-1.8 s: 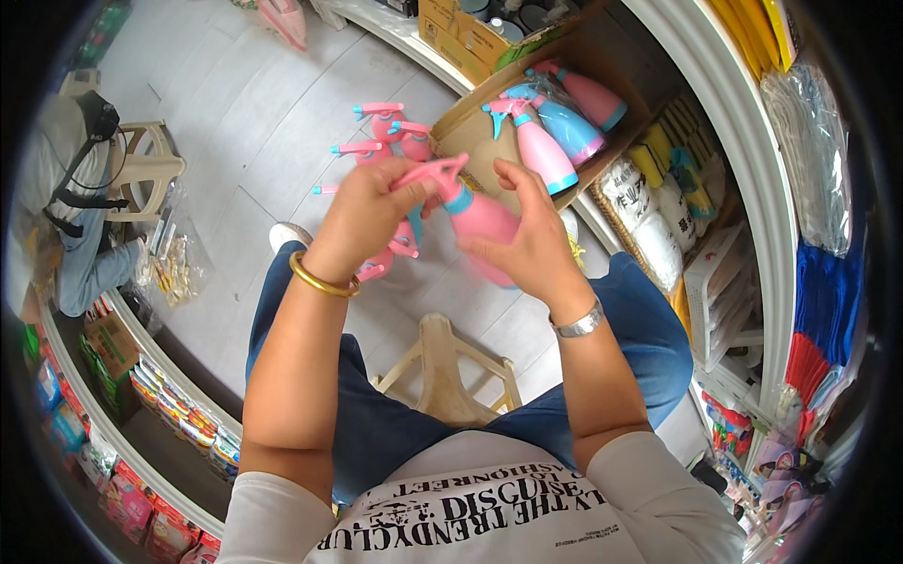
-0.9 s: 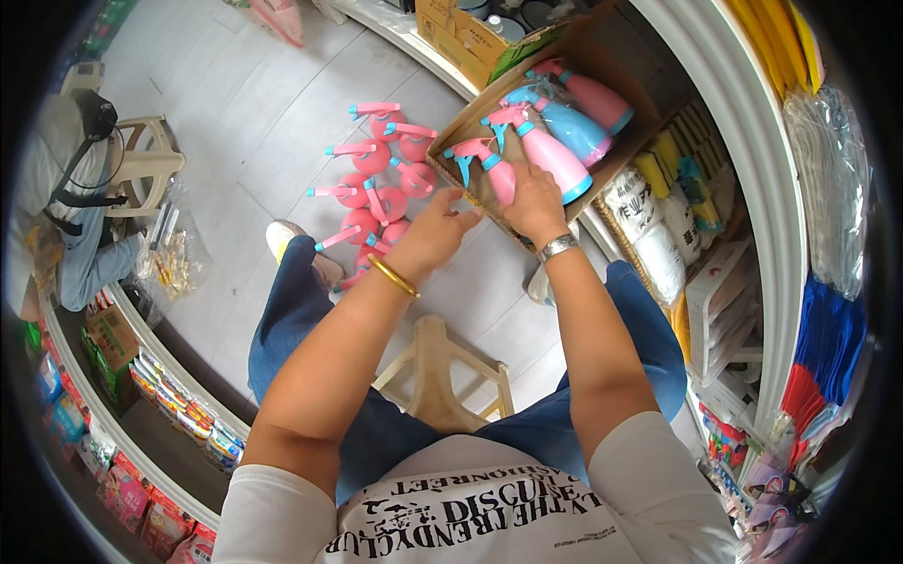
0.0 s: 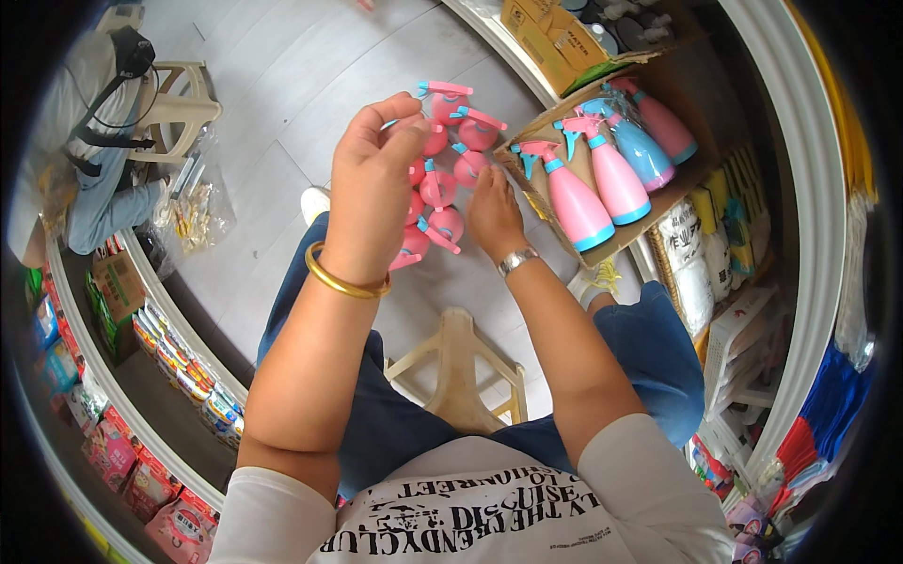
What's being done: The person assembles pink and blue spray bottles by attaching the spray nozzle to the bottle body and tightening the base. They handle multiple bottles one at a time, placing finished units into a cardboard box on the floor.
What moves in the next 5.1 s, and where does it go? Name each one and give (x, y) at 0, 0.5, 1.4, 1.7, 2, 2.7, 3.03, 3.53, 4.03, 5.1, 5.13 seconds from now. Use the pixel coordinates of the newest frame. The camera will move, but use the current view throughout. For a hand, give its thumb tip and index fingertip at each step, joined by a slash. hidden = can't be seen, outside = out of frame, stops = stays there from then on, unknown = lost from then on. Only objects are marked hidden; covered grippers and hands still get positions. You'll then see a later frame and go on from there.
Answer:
pink spray bottle with blue trim: (470, 168) (470, 170) (538, 193) (505, 213) (508, 186) (649, 106) stops
pink spray bottle with blue trim: (444, 227) (444, 227) (444, 227) (444, 227) (444, 227) (444, 227) (444, 227) (444, 227) (441, 229) (527, 327) (530, 327)
small blue nozzle cap: (423, 224) (423, 224) (423, 224) (423, 224) (423, 224) (423, 224) (423, 224) (423, 224) hidden (517, 210) (519, 209)
left hand: (417, 121)/(421, 102) (428, 130)/(428, 116) (432, 124)/(446, 139) (460, 140)/(472, 114) (487, 147)/(454, 121) (515, 174)/(492, 137) (513, 167)/(481, 131) (373, 102)/(368, 83) (351, 118)/(352, 99) (516, 227)/(520, 220) (517, 226)/(521, 221)
right hand: (476, 190)/(483, 173) (481, 195)/(489, 178) (585, 305)/(586, 302) (581, 323)/(572, 329) (567, 290)/(577, 242) (663, 141)/(673, 124) (657, 141)/(666, 119) (517, 187)/(514, 174) (452, 240)/(457, 236) (575, 262)/(553, 253) (579, 263)/(557, 253)

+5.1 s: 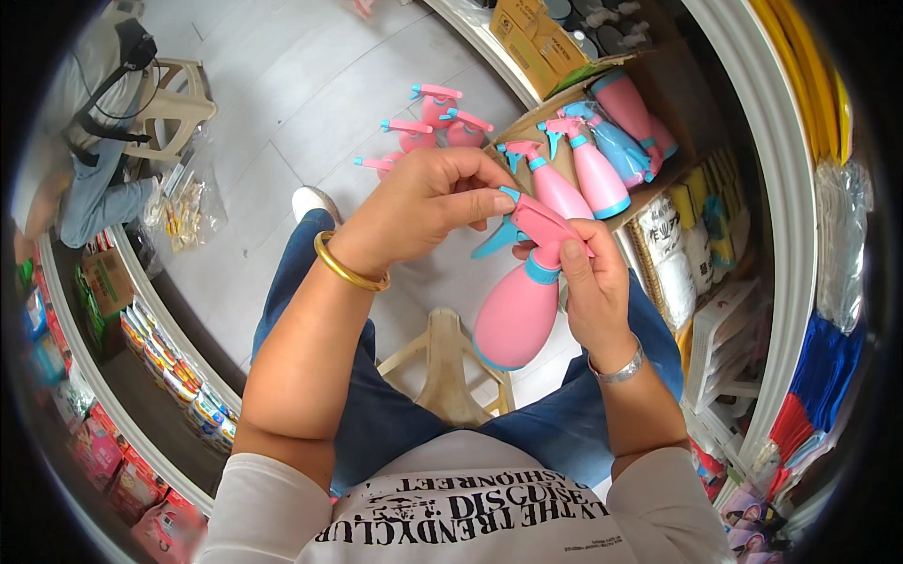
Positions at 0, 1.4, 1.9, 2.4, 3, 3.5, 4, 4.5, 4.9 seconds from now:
pink spray bottle with blue trim: (522, 299) (550, 284) (549, 292) (550, 280) (547, 290) (542, 284) (543, 290) (538, 320) (542, 343)
left hand: (509, 203)/(512, 200) (524, 181)/(502, 217) (525, 201)/(524, 194) (514, 168)/(480, 228) (524, 190)/(520, 207) (515, 175)/(499, 219) (500, 156)/(492, 194) (504, 164)/(498, 205) (520, 211)/(524, 199)
right hand: (566, 238)/(545, 232) (559, 245)/(565, 230) (573, 239)/(569, 228) (549, 252)/(562, 236) (568, 239)/(565, 226) (561, 243)/(563, 230) (576, 237)/(563, 224) (607, 234)/(571, 221) (604, 232)/(569, 240)

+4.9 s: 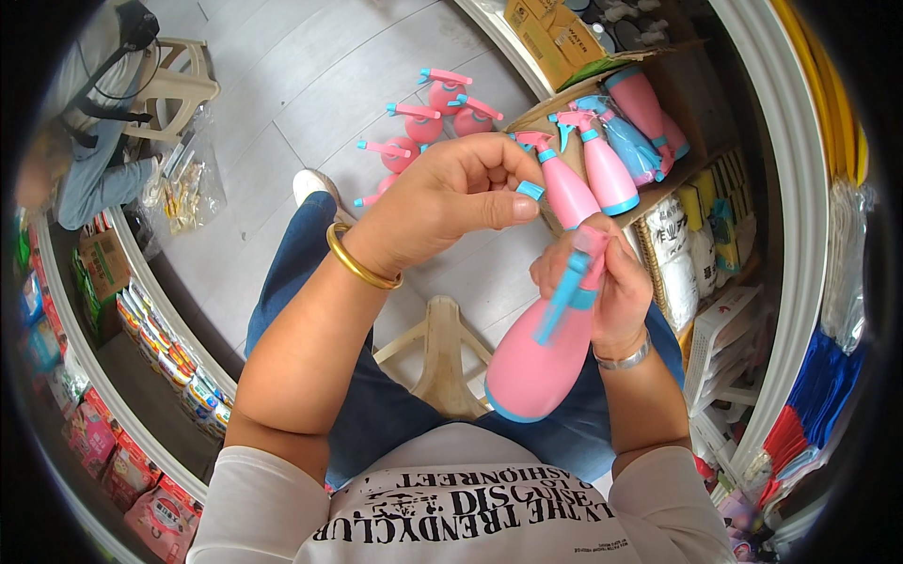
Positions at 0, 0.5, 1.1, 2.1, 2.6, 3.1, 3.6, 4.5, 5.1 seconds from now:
pink spray bottle with blue trim: (547, 343) (561, 287) (567, 284) (560, 294) (558, 293) (560, 290) (559, 289) (562, 290) (560, 312)
small blue nozzle cap: (529, 190) (522, 193) (525, 208) (527, 197) (521, 195) (525, 199) stops
left hand: (534, 206)/(538, 193) (522, 200)/(523, 195) (530, 193)/(513, 218) (524, 210)/(519, 200) (531, 195)/(525, 183) (525, 191)/(516, 198) (529, 205)/(516, 207) (529, 210)/(518, 206) (534, 205)/(523, 198)
right hand: (617, 231)/(580, 237) (596, 244)/(590, 226) (577, 247)/(585, 235) (585, 236)/(580, 223) (585, 235)/(578, 224) (583, 235)/(582, 223) (582, 236)/(579, 223) (584, 234)/(579, 224) (589, 226)/(569, 221)

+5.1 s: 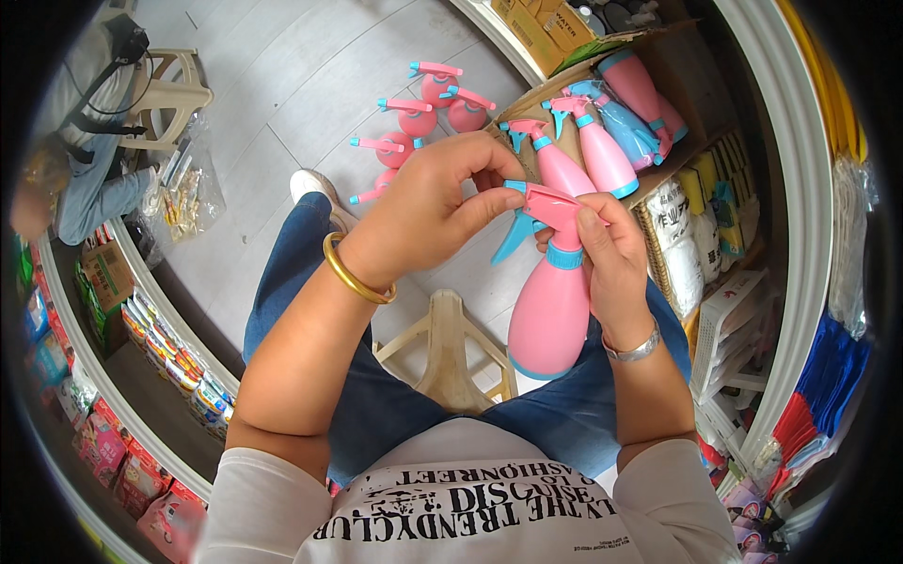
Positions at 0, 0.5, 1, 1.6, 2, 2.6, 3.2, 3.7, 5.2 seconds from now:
pink spray bottle with blue trim: (552, 302) (549, 307) (599, 140) (599, 110) stops
pink spray bottle with blue trim: hidden (419, 166) (419, 166) (419, 166) (419, 166) (419, 166) (449, 200) (472, 222) (484, 201)
left hand: (524, 192)/(513, 186) (511, 200)/(516, 192) (497, 163)/(483, 166) (498, 178)/(482, 178) (477, 153)/(465, 153) (312, 80)/(308, 71) (313, 88)/(318, 79) (498, 227)/(488, 177) (459, 107)/(464, 123)
right hand: (583, 212)/(563, 208) (572, 218)/(556, 212) (666, 185)/(668, 170) (651, 152)/(654, 136) (635, 148)/(636, 124) (485, 163)/(483, 142) (465, 182)/(477, 183) (571, 187)/(559, 176) (531, 288)/(518, 195)

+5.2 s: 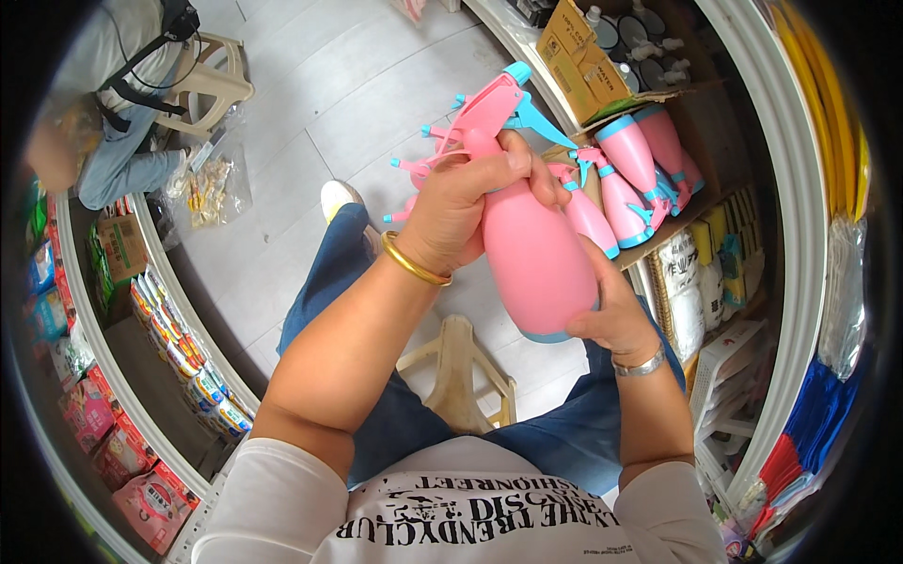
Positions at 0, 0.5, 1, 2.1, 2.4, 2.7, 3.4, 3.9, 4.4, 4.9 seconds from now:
pink spray bottle with blue trim: (531, 240) (531, 217) (536, 202) (510, 211) (505, 215) (510, 212) (521, 219) (533, 191) (586, 194) (595, 180)
left hand: (521, 156)/(523, 169) (507, 132)/(519, 152) (480, 114)/(506, 130) (480, 111)/(524, 141) (478, 114)/(513, 135) (473, 115)/(503, 135) (487, 124)/(514, 152) (549, 210)/(543, 183) (542, 219)/(555, 167) (524, 191)/(519, 155)
right hand: (557, 319)/(550, 235) (531, 303)/(586, 207) (552, 281)/(618, 212) (578, 252)/(577, 213) (571, 252)/(567, 210) (574, 255)/(566, 211) (539, 279)/(575, 218) (587, 248)/(600, 196) (655, 217)/(650, 215) (626, 249)/(615, 224)

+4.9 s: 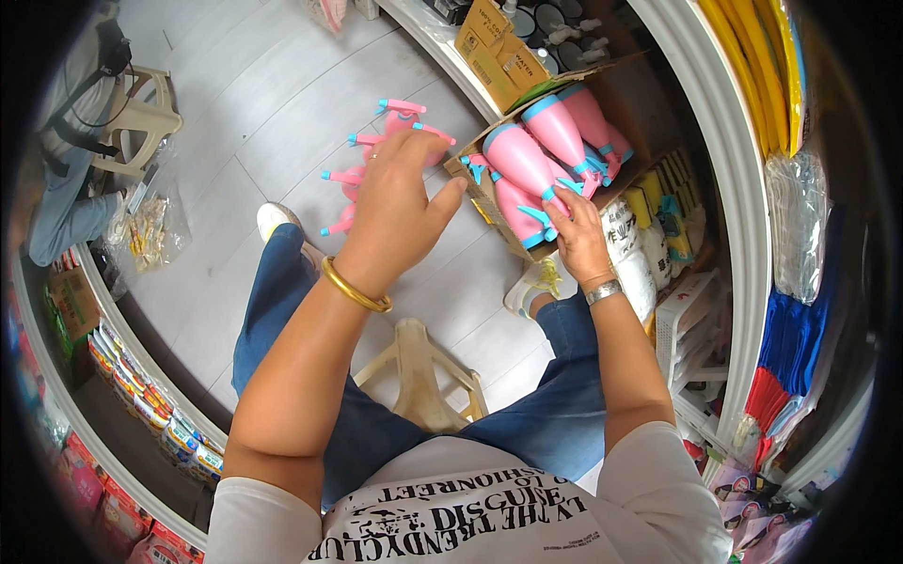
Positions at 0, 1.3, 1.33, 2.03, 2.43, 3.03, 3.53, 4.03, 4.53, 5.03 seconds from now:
pink spray bottle with blue trim: (347, 220) (347, 220) (333, 261) (410, 333) (477, 311) (493, 296) (479, 286) (481, 289) (463, 279) (459, 283)
left hand: (454, 182)/(445, 147) (296, 145)/(299, 119) (295, 143)/(297, 119) (423, 206)/(432, 197) (475, 220)/(477, 205) (463, 188)/(455, 198) (456, 188)/(447, 199) (460, 195)/(460, 188) (446, 179)/(435, 214) (454, 185)/(446, 203)
right hand: (564, 225)/(549, 202) (374, 273)/(370, 269) (369, 275)/(366, 272) (477, 245)/(474, 256) (500, 233)/(497, 241) (485, 234)/(495, 237) (481, 215)/(483, 226) (483, 216)/(487, 229) (471, 229)/(475, 226) (473, 225)/(481, 230)

